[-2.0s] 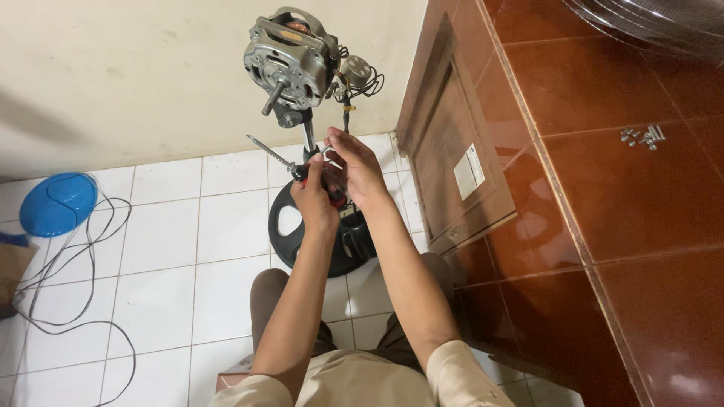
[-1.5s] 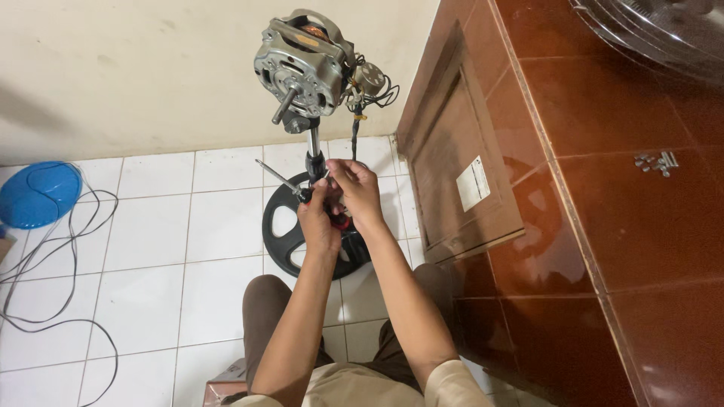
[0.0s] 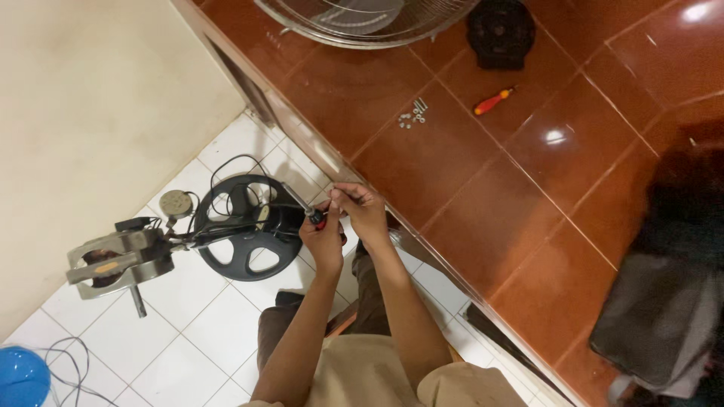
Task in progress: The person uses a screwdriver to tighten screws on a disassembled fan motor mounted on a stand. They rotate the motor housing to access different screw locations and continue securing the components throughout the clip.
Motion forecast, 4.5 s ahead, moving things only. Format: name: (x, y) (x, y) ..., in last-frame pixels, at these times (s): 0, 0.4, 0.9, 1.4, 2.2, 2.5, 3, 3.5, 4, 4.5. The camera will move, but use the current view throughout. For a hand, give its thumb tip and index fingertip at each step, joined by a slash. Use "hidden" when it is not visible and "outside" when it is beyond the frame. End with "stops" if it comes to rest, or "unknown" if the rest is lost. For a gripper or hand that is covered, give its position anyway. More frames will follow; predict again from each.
screwdriver with red and black handle: (316, 216) (345, 208) (365, 211) (366, 204) (368, 203) (368, 203) (367, 205) (368, 205) (355, 213) (254, 238)
small silver bolt: (333, 199) (369, 200) (406, 177) (398, 177) (400, 176) (400, 176) (400, 176) (400, 176) hidden hidden
left hand: (333, 201)/(336, 203) (367, 206)/(365, 205) (379, 211)/(375, 221) (379, 204)/(377, 215) (382, 204)/(382, 211) (382, 203)/(381, 210) (381, 205)/(381, 212) (383, 206)/(383, 211) (369, 214)/(369, 216) (264, 232)/(264, 233)
right hand: (337, 193)/(335, 188) (374, 193)/(373, 189) (405, 176)/(405, 175) (396, 175)/(397, 175) (401, 193)/(405, 190) (399, 193)/(402, 194) (397, 199)/(401, 194) (397, 195)/(399, 189) (400, 194)/(403, 191) (269, 243)/(270, 241)

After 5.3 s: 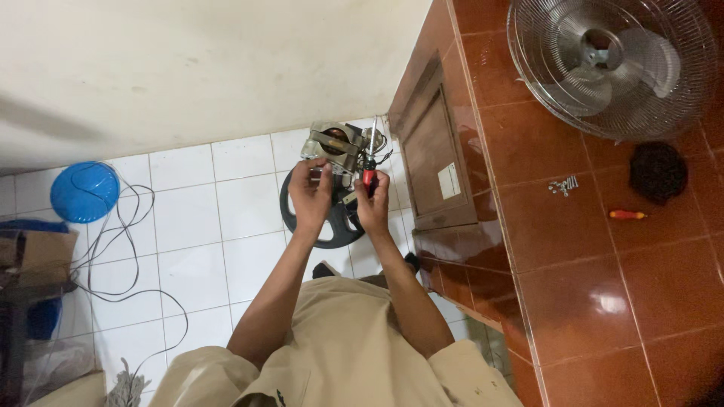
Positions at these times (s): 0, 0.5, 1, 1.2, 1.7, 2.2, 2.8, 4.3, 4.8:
screwdriver with red and black handle: (369, 171) (352, 168) (344, 146) (339, 147) (334, 159) (342, 155) (343, 135) (349, 158) (344, 147)
metal fan motor: (334, 148) (323, 152) (307, 147) (304, 149) (299, 147) (305, 150) (310, 150) (301, 148) (302, 150)
left hand: (329, 167)/(325, 162) (324, 155)/(302, 127) (307, 166)/(278, 150) (301, 167)/(276, 153) (267, 151)/(266, 139) (272, 154)/(286, 153) (283, 158)/(289, 148) (302, 163)/(262, 136) (323, 176)/(278, 154)
right hand: (357, 181)/(368, 173) (329, 180)/(344, 165) (330, 155)/(337, 154) (327, 156)/(332, 153) (310, 161)/(325, 166) (315, 149)/(333, 162) (321, 142)/(337, 146) (333, 158)/(339, 162) (331, 151)/(335, 147)

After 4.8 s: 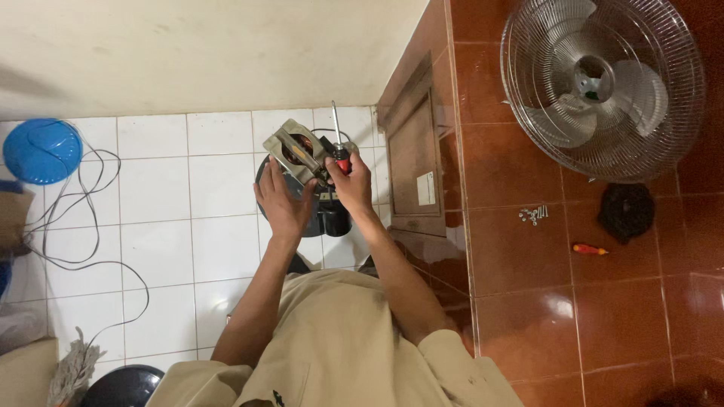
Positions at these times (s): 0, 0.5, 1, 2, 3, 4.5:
screwdriver with red and black handle: (342, 156) (324, 181) (324, 182) (337, 198) (311, 209) (313, 205)
metal fan motor: (296, 151) (291, 143) (287, 146) (279, 141) stops
left hand: (316, 182)/(271, 156) (272, 171)/(262, 150) (311, 189)/(291, 190) (294, 174)/(269, 176) (263, 179)/(275, 185) (265, 176)/(280, 185)
right hand: (327, 158)/(332, 154) (310, 187)/(316, 183) (314, 187)/(316, 188) (333, 210)/(338, 210) (309, 221)/(314, 224) (309, 210)/(312, 205)

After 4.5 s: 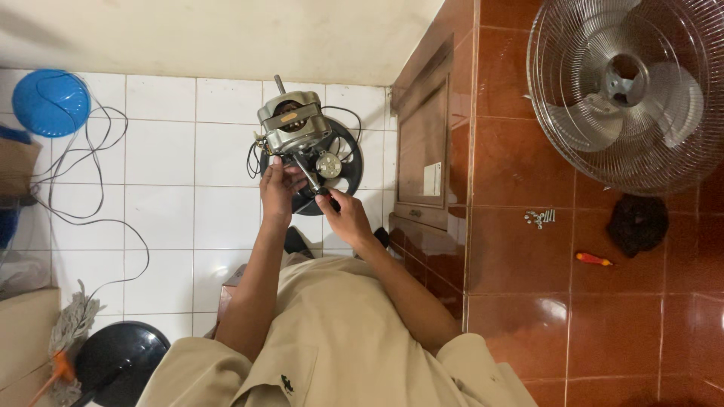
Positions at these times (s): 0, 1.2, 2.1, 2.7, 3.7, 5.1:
screwdriver with red and black handle: (322, 193) (318, 201) (324, 199) (330, 200) (337, 202) (325, 188)
metal fan motor: (293, 122) (295, 123) (306, 123) (313, 124) (312, 128) (300, 124)
left hand: (276, 158)/(289, 168) (278, 160)/(288, 168) (289, 157)/(300, 165) (298, 158)/(308, 166) (301, 166)/(309, 172) (294, 161)/(299, 169)
right hand: (318, 198)/(321, 193) (319, 195)/(318, 207) (316, 197)/(325, 194) (320, 194)/(324, 200) (331, 186)/(325, 196) (314, 198)/(324, 182)

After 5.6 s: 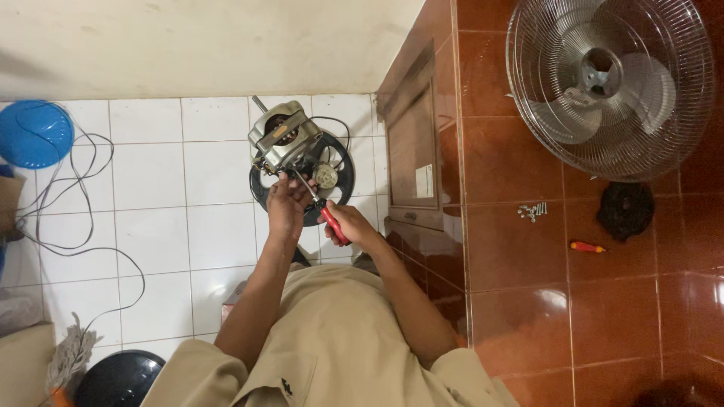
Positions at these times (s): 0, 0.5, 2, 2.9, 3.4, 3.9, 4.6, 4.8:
screwdriver with red and black handle: (320, 205) (324, 202) (325, 206) (334, 205) (336, 210) (335, 209) (368, 213) (369, 231)
metal fan motor: (285, 137) (288, 136) (288, 140) (290, 141) (287, 138) (284, 134) (289, 129) (298, 122)
left hand: (281, 175)/(290, 179) (282, 174)/(290, 181) (287, 179)/(293, 183) (290, 179)/(298, 185) (292, 180)/(301, 182) (281, 181)/(303, 182) (296, 186)/(290, 179) (306, 193)/(303, 187)
right hand: (330, 200)/(322, 222) (319, 210)/(334, 215) (328, 195)/(333, 218) (320, 207)/(334, 201) (330, 198)/(326, 209) (330, 198)/(327, 212) (370, 202)/(360, 210) (374, 218)/(362, 224)

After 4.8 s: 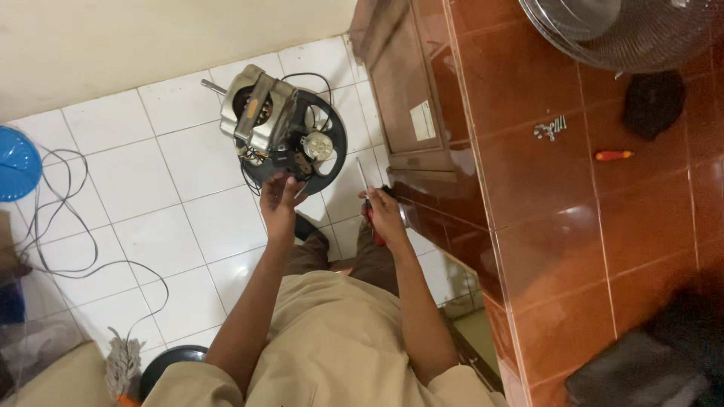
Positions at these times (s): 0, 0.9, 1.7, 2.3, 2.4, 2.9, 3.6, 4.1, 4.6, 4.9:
screwdriver with red and black handle: (369, 203) (357, 225) (363, 230) (347, 246) (345, 246) (336, 249) (332, 254) (331, 255) (335, 240) (325, 229)
left hand: (291, 180)/(287, 173) (354, 206)/(360, 212) (361, 212)/(365, 216) (350, 230)/(352, 231) (340, 225)/(342, 225) (278, 185)/(277, 179) (257, 149)/(261, 148) (263, 161)/(258, 153) (283, 189)/(286, 187) (280, 190)/(284, 190)
right hand: (371, 189)/(360, 197) (350, 227)/(355, 219) (358, 236)/(362, 224) (342, 255)/(348, 243) (338, 253)/(344, 244) (328, 254)/(334, 245) (325, 260)/(331, 251) (326, 261)/(331, 252) (325, 245)/(333, 234) (315, 233)/(321, 223)

